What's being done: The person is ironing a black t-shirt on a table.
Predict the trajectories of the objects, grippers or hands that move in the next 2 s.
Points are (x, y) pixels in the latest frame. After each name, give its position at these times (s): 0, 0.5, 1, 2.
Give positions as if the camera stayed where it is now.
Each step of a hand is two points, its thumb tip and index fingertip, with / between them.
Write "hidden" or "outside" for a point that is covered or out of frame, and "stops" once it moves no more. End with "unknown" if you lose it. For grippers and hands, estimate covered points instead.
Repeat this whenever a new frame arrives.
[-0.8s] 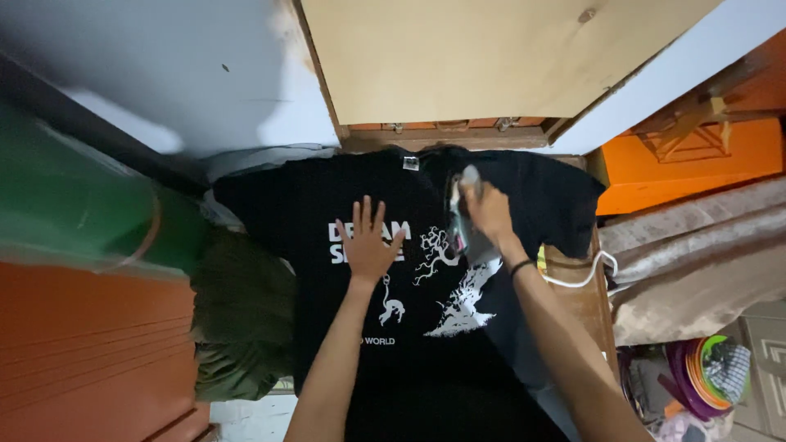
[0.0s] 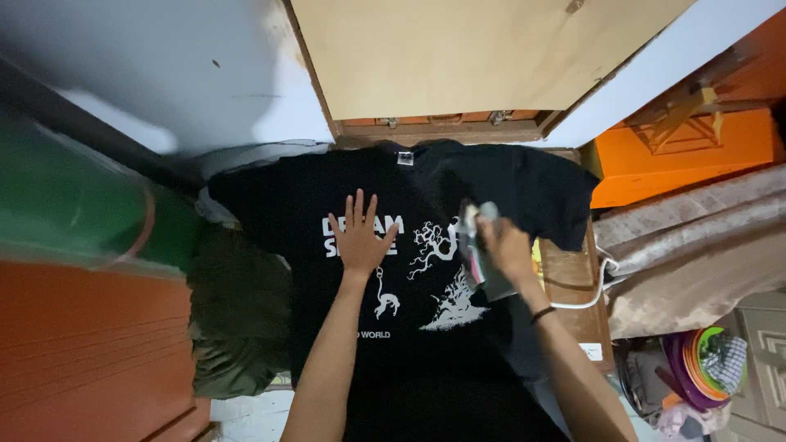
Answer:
grey electric iron with white cord: (484, 252) (471, 222) (467, 240) (367, 261)
left hand: (395, 227)/(373, 198) (394, 227)/(373, 197) (394, 228)/(372, 197) (308, 268)/(303, 261)
right hand: (482, 221)/(492, 230) (468, 183)/(476, 202) (455, 223)/(459, 218) (361, 263)/(363, 246)

